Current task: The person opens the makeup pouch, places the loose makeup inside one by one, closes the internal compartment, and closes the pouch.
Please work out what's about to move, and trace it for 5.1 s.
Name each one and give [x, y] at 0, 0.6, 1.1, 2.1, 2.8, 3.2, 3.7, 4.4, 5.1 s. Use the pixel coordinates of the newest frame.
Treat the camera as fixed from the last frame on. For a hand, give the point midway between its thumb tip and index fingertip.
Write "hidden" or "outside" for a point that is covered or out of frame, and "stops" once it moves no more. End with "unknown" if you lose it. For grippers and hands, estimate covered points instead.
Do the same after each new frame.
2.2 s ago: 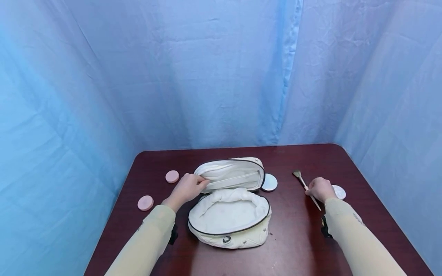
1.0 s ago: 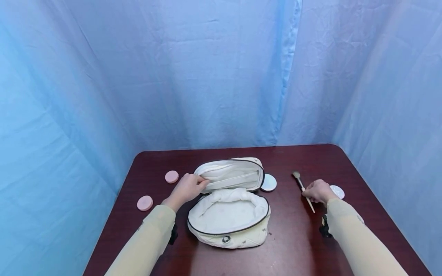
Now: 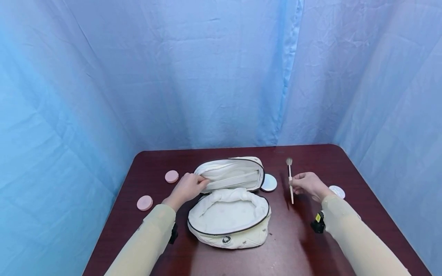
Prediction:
fluffy makeup brush with cream handle: [291, 180] [283, 176] [276, 172] [266, 164] [262, 163] [258, 165] [252, 169] [245, 174] [243, 177]
right hand: [290, 182] [283, 178] [277, 175] [261, 167] [257, 164] [256, 164] [253, 167] [244, 172] [244, 176]

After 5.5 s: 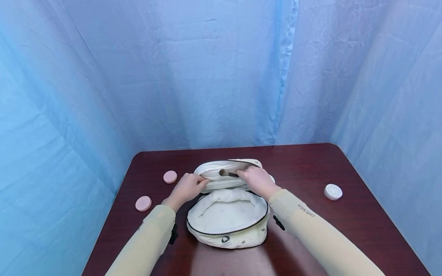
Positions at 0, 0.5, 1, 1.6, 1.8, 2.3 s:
right hand: [242, 175] [244, 177] [249, 179] [251, 179] [247, 174] [257, 162]

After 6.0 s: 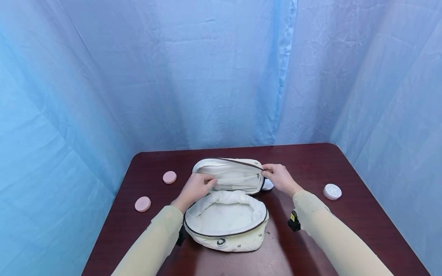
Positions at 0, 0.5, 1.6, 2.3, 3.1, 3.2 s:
left hand: [217, 184] [225, 184] [246, 184] [250, 184] [248, 192] [247, 193]

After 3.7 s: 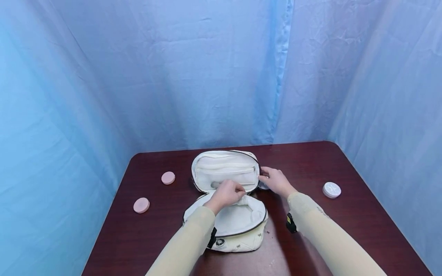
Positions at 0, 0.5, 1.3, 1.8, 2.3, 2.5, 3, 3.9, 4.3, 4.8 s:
round iridescent silver compact: [264, 183] [264, 183] [265, 182] [266, 184] [268, 184] [267, 184] [263, 187] [244, 204] [241, 209] [237, 214]

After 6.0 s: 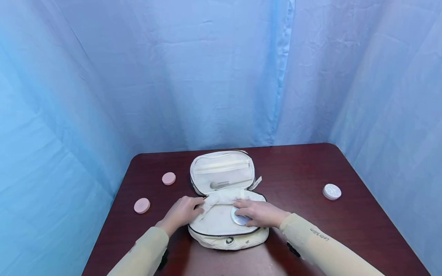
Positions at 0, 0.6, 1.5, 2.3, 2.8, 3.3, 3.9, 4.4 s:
round white powder jar: [331, 192] [331, 192] [331, 192] [331, 192] [330, 192] [325, 191] [288, 184] [260, 187]
left hand: [205, 207] [198, 211] stops
right hand: [241, 219] [243, 217] [287, 188] [319, 187] [324, 189] [320, 188] [285, 181] [257, 186]

